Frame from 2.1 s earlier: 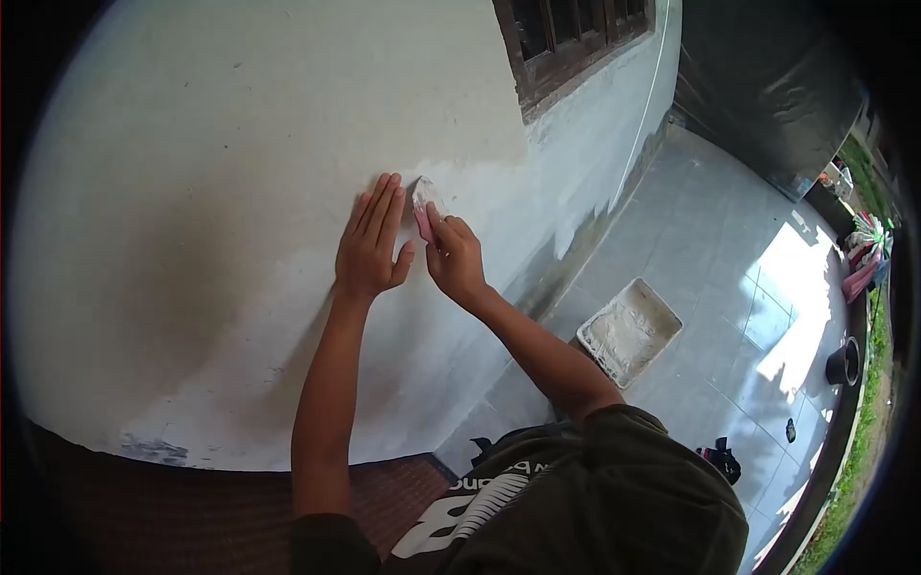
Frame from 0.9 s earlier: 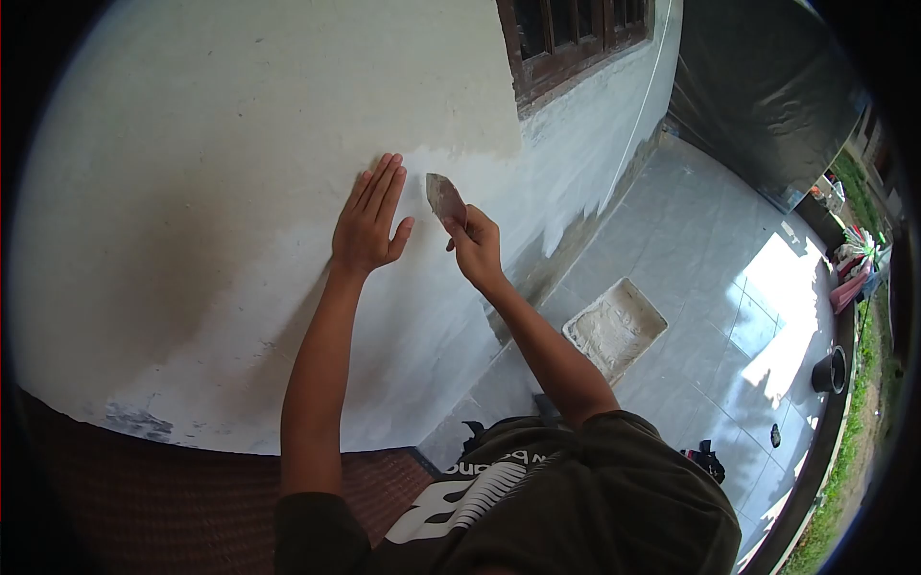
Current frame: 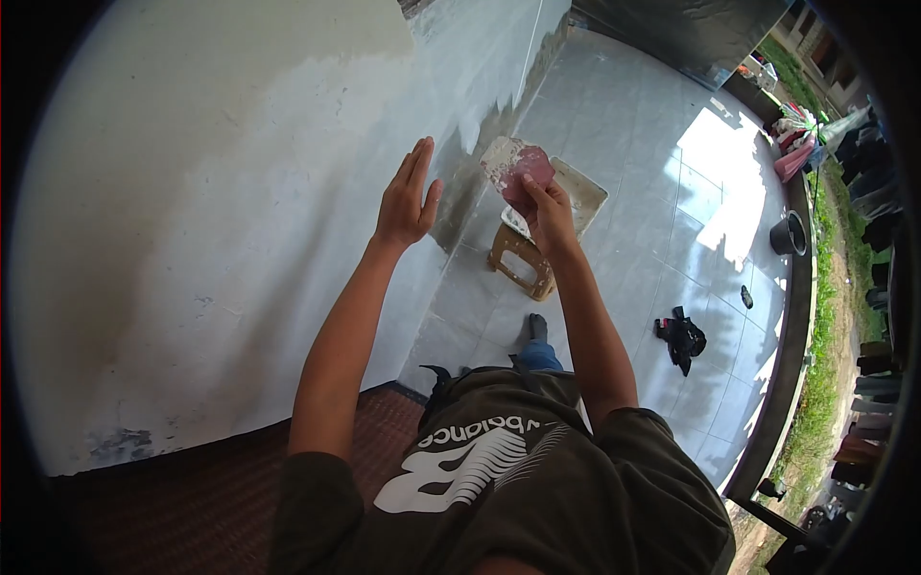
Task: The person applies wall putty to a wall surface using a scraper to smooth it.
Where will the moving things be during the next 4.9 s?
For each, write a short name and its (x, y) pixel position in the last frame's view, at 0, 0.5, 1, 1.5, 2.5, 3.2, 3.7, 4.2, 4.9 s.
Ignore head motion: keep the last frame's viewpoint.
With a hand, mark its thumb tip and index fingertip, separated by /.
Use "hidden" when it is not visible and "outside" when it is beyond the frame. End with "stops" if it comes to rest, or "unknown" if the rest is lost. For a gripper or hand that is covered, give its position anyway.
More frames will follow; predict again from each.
pink plastic putty scraper: (517, 170) (569, 167) (575, 204) (559, 227) (532, 226) (525, 217) (502, 166) (460, 135) (425, 119)
left hand: (438, 179)/(429, 140) (523, 164)/(515, 138) (528, 204)/(519, 185) (518, 223)/(510, 209) (513, 241)/(507, 231) (497, 241)/(487, 230) (461, 199)/(442, 179) (400, 165)/(372, 131) (322, 161)/(298, 117)
right hand: (527, 176)/(516, 170) (574, 170)/(569, 165) (579, 206)/(579, 202) (561, 228)/(566, 225) (537, 227)/(533, 221) (529, 214)/(525, 216) (510, 165)/(493, 162) (467, 142)/(456, 132) (427, 140)/(426, 124)

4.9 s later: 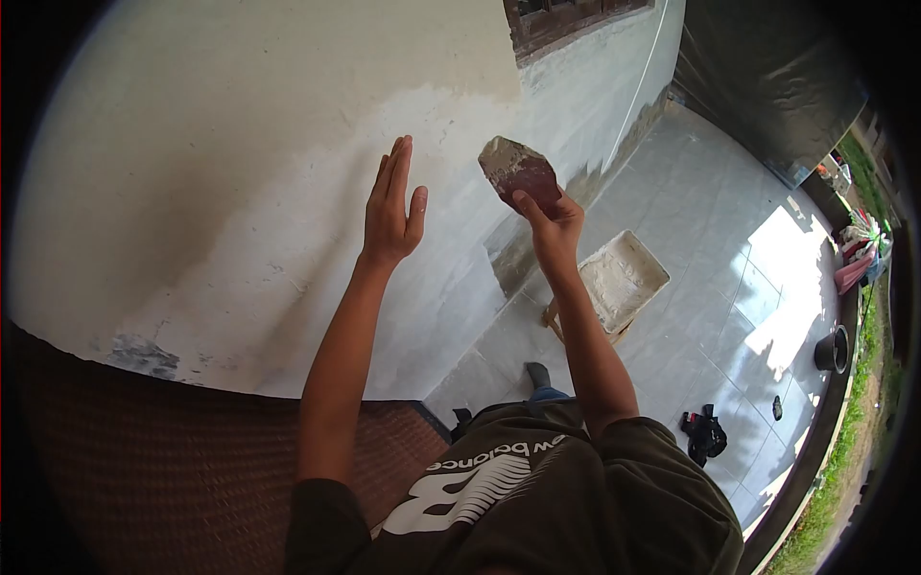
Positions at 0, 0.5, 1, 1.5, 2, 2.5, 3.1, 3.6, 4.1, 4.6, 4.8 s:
pink plastic putty scraper: (518, 174) (449, 124) (431, 116) (440, 121) (424, 140) (438, 102) (431, 105) (438, 135) (408, 151) (443, 97) (422, 125)
left hand: (421, 186)/(409, 141) (394, 160)/(380, 119) (382, 178)/(372, 138) (383, 176)/(377, 138) (384, 174)/(377, 138) (384, 175)/(377, 137) (382, 177)/(375, 137) (370, 176)/(359, 135) (346, 177)/(335, 136) (347, 175)/(336, 137) unknown
right hand: (516, 194)/(518, 179) (468, 147)/(450, 119) (442, 135)/(428, 112) (444, 147)/(436, 117) (432, 163)/(422, 136) (442, 120)/(438, 96) (433, 126)/(432, 97) (436, 161)/(429, 134) (418, 171)/(408, 146) (439, 117)/(442, 90) (422, 149)/(422, 118)

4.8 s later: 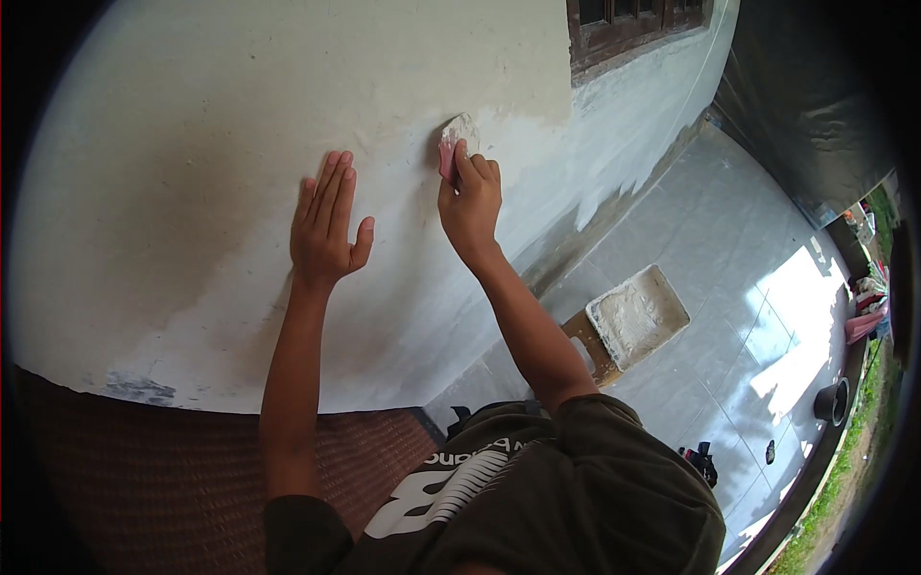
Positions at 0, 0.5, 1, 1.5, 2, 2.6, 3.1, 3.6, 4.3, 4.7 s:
pink plastic putty scraper: (458, 148) (469, 117) (473, 157) (458, 133) (441, 197) (409, 203) (470, 112) (433, 226) (534, 281) (609, 263)
right hand: (455, 176)/(459, 140) (463, 147)/(470, 112) (475, 177)/(470, 165) (468, 158)/(457, 127) (444, 229)/(437, 196) (413, 232)/(408, 197) (466, 140)/(472, 107) (432, 241)/(425, 232) (542, 294)/(541, 275) (616, 273)/(609, 261)

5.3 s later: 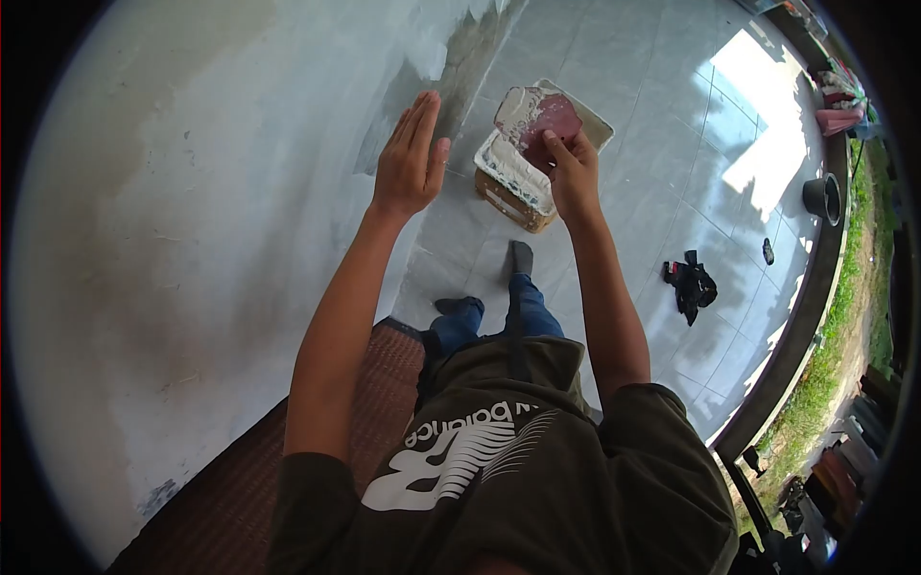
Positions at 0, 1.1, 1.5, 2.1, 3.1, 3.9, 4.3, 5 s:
pink plastic putty scraper: (538, 125) (516, 157) (515, 154) (517, 157) (488, 152) (272, 257) (166, 236) (143, 184)
left hand: (444, 139)/(436, 95) (478, 183)/(472, 162) (475, 190)/(468, 171) unknown
right hand: (547, 132)/(541, 124) (521, 158)/(524, 148) (521, 152)/(521, 144) (520, 157)/(522, 150) (493, 148)/(485, 143) (289, 268)/(277, 259) (198, 248)/(160, 239) (170, 180)/(133, 189)

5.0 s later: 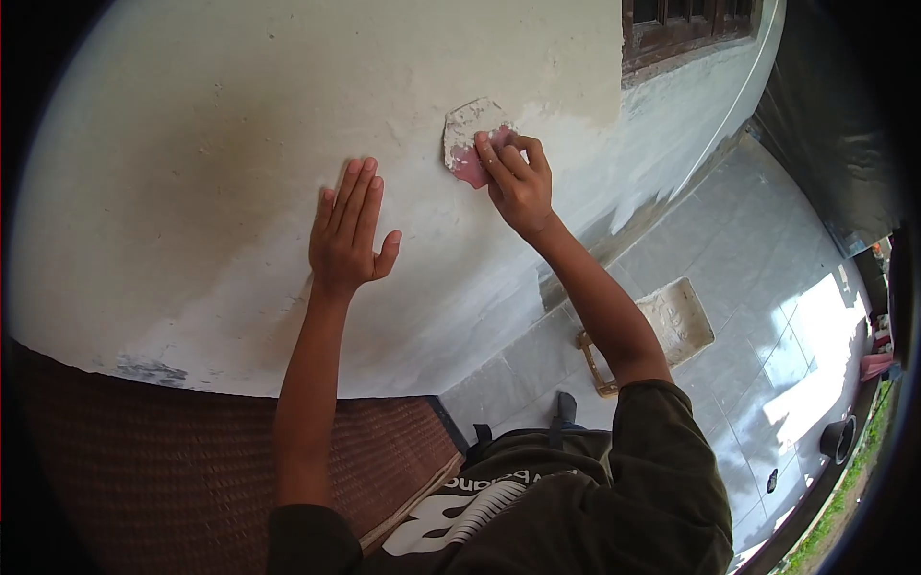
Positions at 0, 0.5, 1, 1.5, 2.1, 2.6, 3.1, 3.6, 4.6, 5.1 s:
pink plastic putty scraper: (476, 141) (467, 200) (474, 165) (483, 135) (483, 163) (430, 228) (442, 163) (488, 130) (418, 216) (508, 140)
left hand: (391, 226)/(373, 172) (390, 224)/(377, 170) (393, 223)/(377, 169) (395, 221)/(379, 168) (393, 220)/(382, 167) (354, 220)/(346, 165) unknown
right hand: (491, 163)/(477, 136) (477, 223)/(464, 188) (487, 190)/(471, 159) (489, 160)/(480, 124) (478, 190)/(477, 152) (441, 253)/(427, 219) (445, 188)/(442, 154) (491, 153)/(492, 116) (430, 241)/(423, 205) (496, 166)/(489, 146)

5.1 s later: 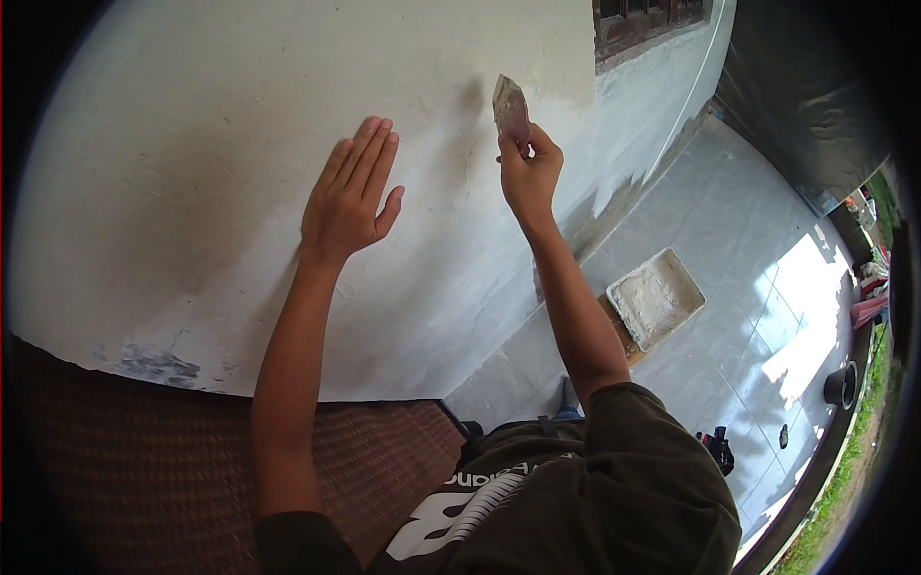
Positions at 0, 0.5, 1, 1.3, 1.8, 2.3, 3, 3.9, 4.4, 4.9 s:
pink plastic putty scraper: (512, 115) (457, 177) (446, 174) (494, 115) (508, 199) (562, 140) (524, 116) (519, 116) (541, 140) (513, 154)
right hand: (504, 137)/(497, 121) (459, 200)/(451, 195) (455, 200)/(447, 167) (488, 143)/(489, 110) (508, 212)/(500, 205) (562, 162)/(566, 132) (529, 136)/(527, 108) (516, 137)/(522, 108) (538, 164)/(539, 132) (509, 177)/(515, 146)

